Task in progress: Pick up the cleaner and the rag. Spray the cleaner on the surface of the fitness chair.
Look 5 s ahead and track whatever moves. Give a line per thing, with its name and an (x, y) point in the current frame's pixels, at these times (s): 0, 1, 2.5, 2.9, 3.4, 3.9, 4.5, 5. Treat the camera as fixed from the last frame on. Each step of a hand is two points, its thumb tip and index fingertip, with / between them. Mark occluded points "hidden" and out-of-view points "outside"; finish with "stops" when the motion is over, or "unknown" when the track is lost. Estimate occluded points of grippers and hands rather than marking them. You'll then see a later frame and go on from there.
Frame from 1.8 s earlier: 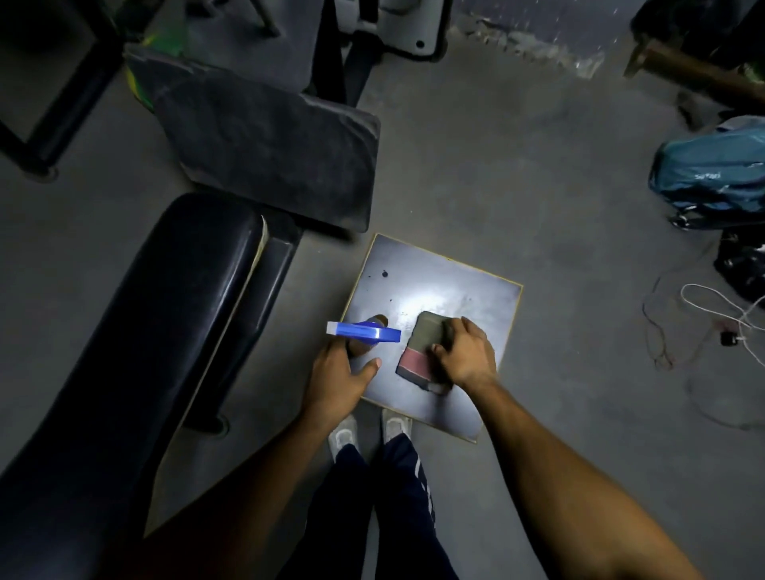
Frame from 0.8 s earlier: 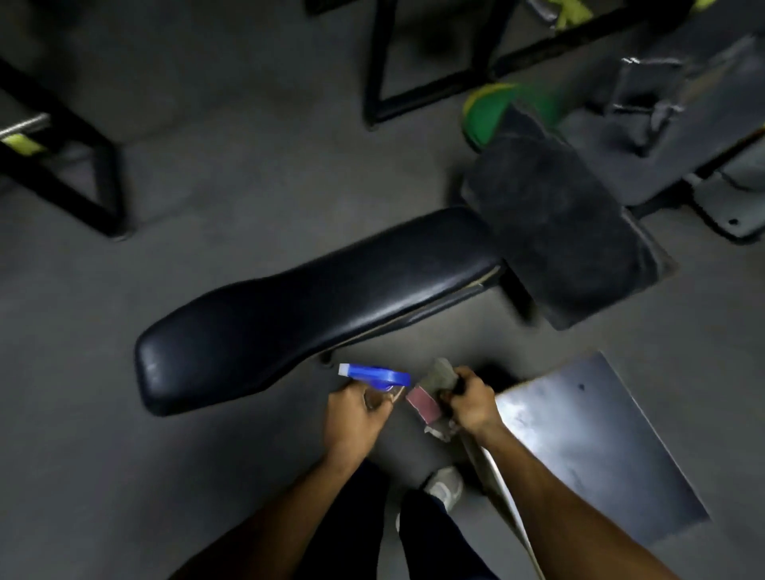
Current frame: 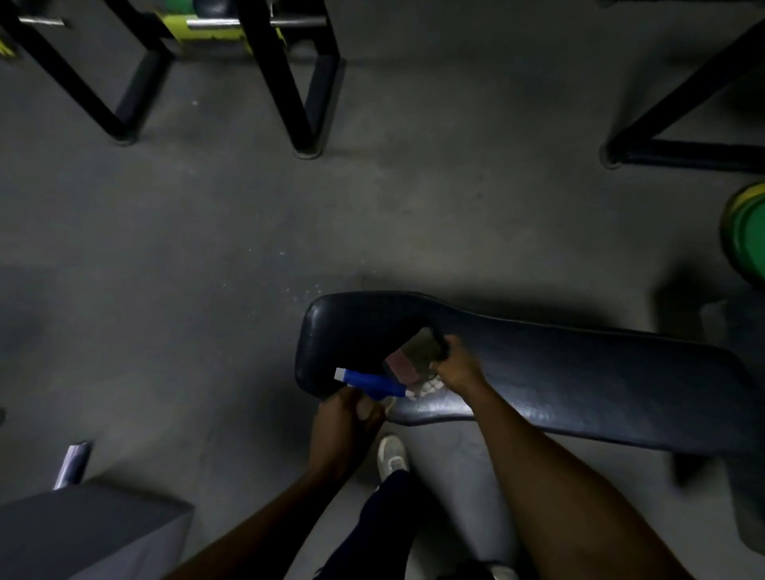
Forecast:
spray bottle with blue trigger head: (373, 393) (683, 433) (663, 457) (677, 476) (652, 474) (596, 459) (578, 490) (545, 461)
left hand: (385, 404)/(375, 400) (660, 434)/(683, 415) (628, 419)/(647, 383) (638, 419)/(651, 383) (640, 421)/(652, 383) (559, 393)/(567, 359) (558, 394)/(569, 359) (518, 385)/(521, 348)
right hand: (431, 364)/(438, 342) (677, 383)/(686, 365) (681, 426)/(687, 428) (696, 455)/(704, 457) (657, 456)/(666, 452) (586, 442)/(601, 437) (575, 467)/(594, 463) (540, 442)/(548, 439)

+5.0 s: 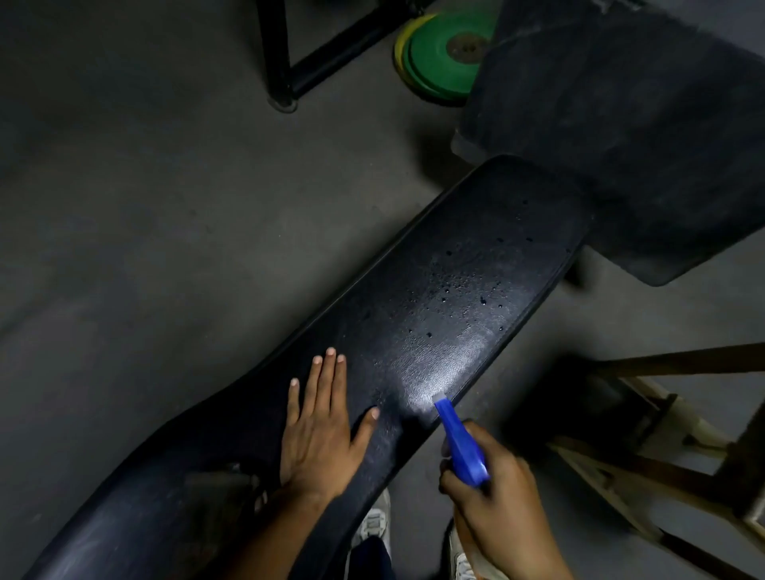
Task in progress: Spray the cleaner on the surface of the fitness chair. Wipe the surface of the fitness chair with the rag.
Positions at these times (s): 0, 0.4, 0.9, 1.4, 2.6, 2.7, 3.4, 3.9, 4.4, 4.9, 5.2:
spray bottle with blue trigger head: (473, 496) (511, 523) (510, 473) (310, 423) (287, 424) stops
olive and pink plaid rag: (220, 517) (220, 517) (220, 517) (244, 507) (354, 533) (388, 528) (591, 375) (623, 186) (501, 214) (528, 186) (510, 202)
left hand: (372, 405)/(334, 358) (372, 408)/(334, 361) (350, 449)/(306, 401) (209, 527)/(151, 520) outside/(324, 543) outside/(359, 535) (562, 402)/(547, 384) (513, 238)/(485, 219) (481, 213)/(453, 185) (478, 219)/(449, 192) (477, 222)/(448, 193)
right hand: (443, 481)/(450, 455) (477, 505)/(475, 467) (464, 472)/(458, 449) (250, 466)/(250, 428) (402, 506)/(415, 413) (445, 511)/(451, 444) (641, 392)/(640, 374) (639, 192)/(651, 175) (505, 210)/(507, 182) (528, 177)/(535, 153) (517, 197)/(517, 167)

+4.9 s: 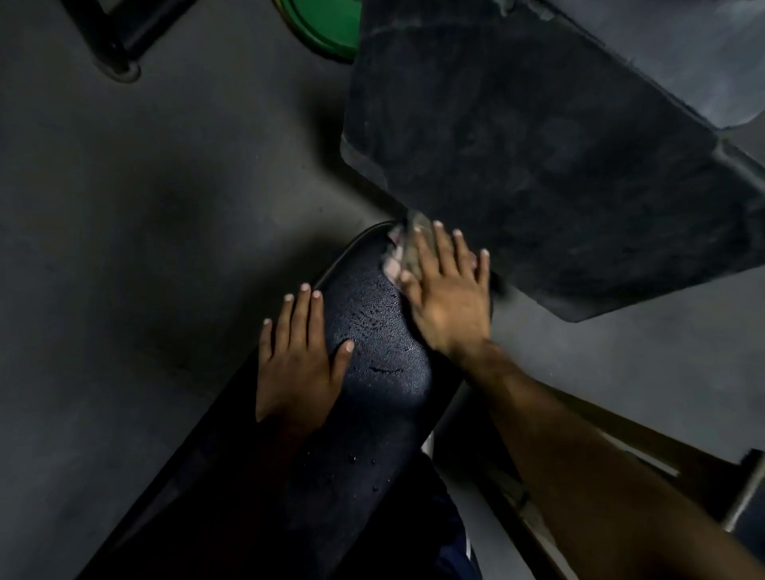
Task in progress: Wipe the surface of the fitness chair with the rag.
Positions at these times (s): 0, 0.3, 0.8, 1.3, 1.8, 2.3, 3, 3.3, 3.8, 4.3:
olive and pink plaid rag: (421, 255) (399, 276) (379, 252) (388, 260) (406, 313) (383, 402) (388, 344) (310, 446) (254, 427) (315, 427)
left hand: (346, 341)/(310, 297) (346, 342)/(309, 297) (344, 342)/(307, 298) (345, 340)/(309, 294) (307, 399)/(259, 367) (297, 464)/(239, 437) (297, 462)/(239, 438) (272, 511)/(230, 474) (271, 528)/(227, 492) (257, 540)/(221, 499)
right hand: (409, 273)/(420, 231) (395, 303)/(395, 258) (373, 281)/(374, 235) (381, 286)/(384, 240) (407, 334)/(401, 287) (390, 431)/(377, 383) (384, 362)/(384, 314) (325, 471)/(298, 430) (265, 446)/(239, 405) (319, 450)/(304, 402)

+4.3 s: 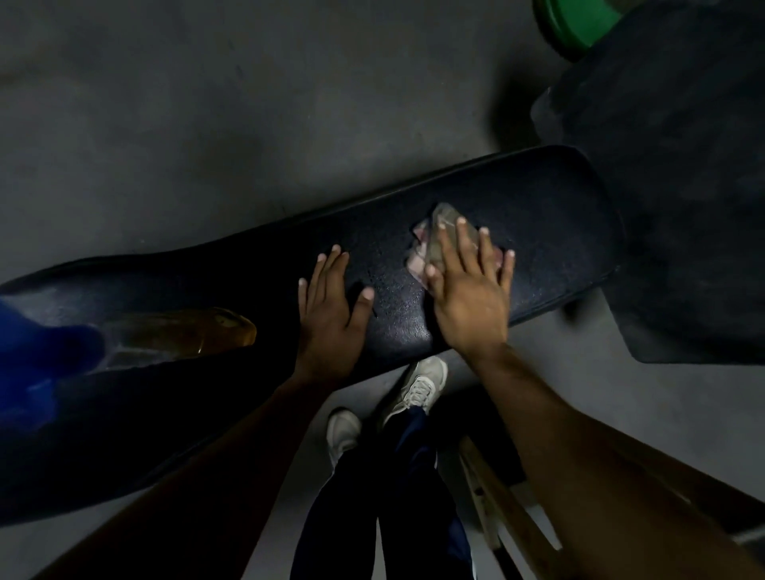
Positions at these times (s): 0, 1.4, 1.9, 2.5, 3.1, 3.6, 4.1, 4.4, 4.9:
olive and pink plaid rag: (446, 248) (356, 236) (368, 334) (358, 328) (301, 265) (316, 317) (341, 378) (357, 326) (360, 312)
left hand: (365, 289)/(341, 254) (343, 370)/(316, 316) (327, 361)/(297, 314) (328, 375)/(291, 326) (255, 398)/(203, 362) (248, 388)/(187, 354) (256, 391)/(194, 359) stops
right hand: (434, 269)/(444, 228) (350, 259)/(344, 217) (376, 372)/(344, 337) (363, 364)/(336, 325) (301, 298)/(282, 255) (325, 348)/(297, 311) (376, 405)/(321, 386) (379, 355)/(342, 327) (359, 341)/(347, 293)

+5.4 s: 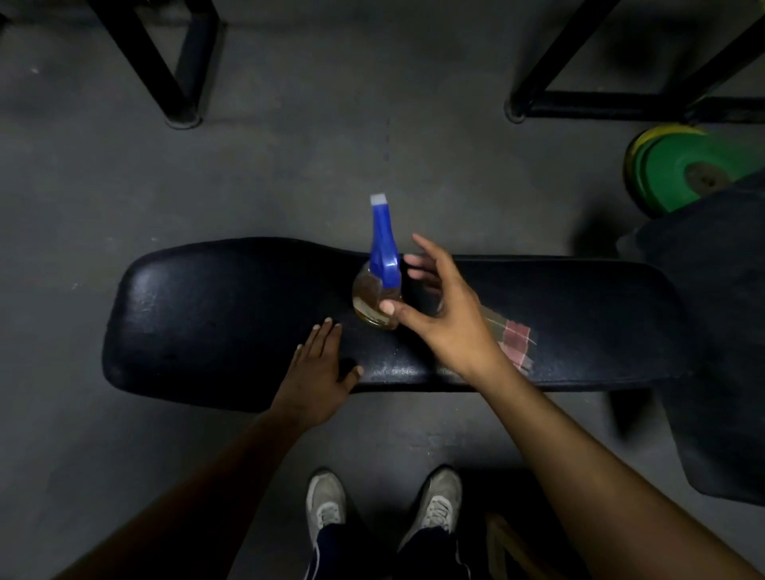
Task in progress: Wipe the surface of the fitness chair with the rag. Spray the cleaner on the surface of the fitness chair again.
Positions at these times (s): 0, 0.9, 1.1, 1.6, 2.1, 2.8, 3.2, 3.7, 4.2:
spray bottle with blue trigger head: (379, 281) (374, 376) (391, 431) (380, 475) (380, 448) (358, 404) (324, 407) (344, 389) (307, 383)
left hand: (359, 365)/(336, 321) (277, 373)/(262, 325) (281, 356)/(254, 315) (283, 356)/(254, 319) (283, 354)/(254, 319) (286, 354)/(256, 318) (281, 355)/(255, 319) (269, 356)/(241, 318) (235, 349)/(195, 320)
right hand: (383, 309)/(411, 241) (346, 337)/(357, 340) (357, 379)/(370, 391) (334, 425)/(351, 438) (342, 397)/(353, 407) (322, 358)/(333, 369) (283, 371)/(296, 377) (305, 348)/(314, 355) (256, 353)/(268, 358)

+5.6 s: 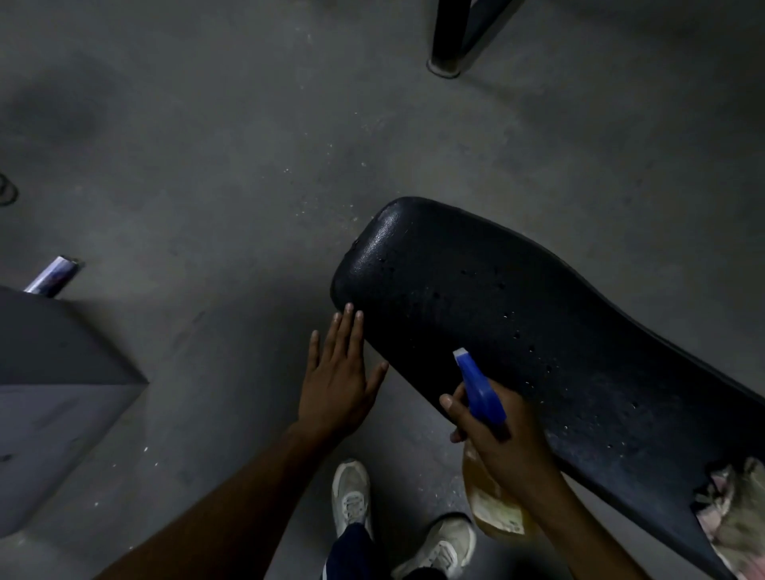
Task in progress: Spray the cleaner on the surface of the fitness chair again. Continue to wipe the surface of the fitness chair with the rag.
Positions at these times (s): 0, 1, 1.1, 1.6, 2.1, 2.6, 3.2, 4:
spray bottle with blue trigger head: (488, 448) outside outside outside outside outside outside outside
olive and pink plaid rag: (735, 517) (735, 517) (735, 517) (735, 517) (735, 517) (735, 517) (735, 517) (577, 443)
left hand: (384, 359)/(356, 311) (650, 453)/(644, 386) (663, 458)/(656, 391) (667, 464)/(649, 390) (672, 468)/(648, 390) (674, 469)/(648, 391) (671, 468)/(650, 391) (549, 349)/(528, 292)
right hand: (447, 399)/(455, 411) outside outside outside outside outside outside (570, 461)/(588, 420)

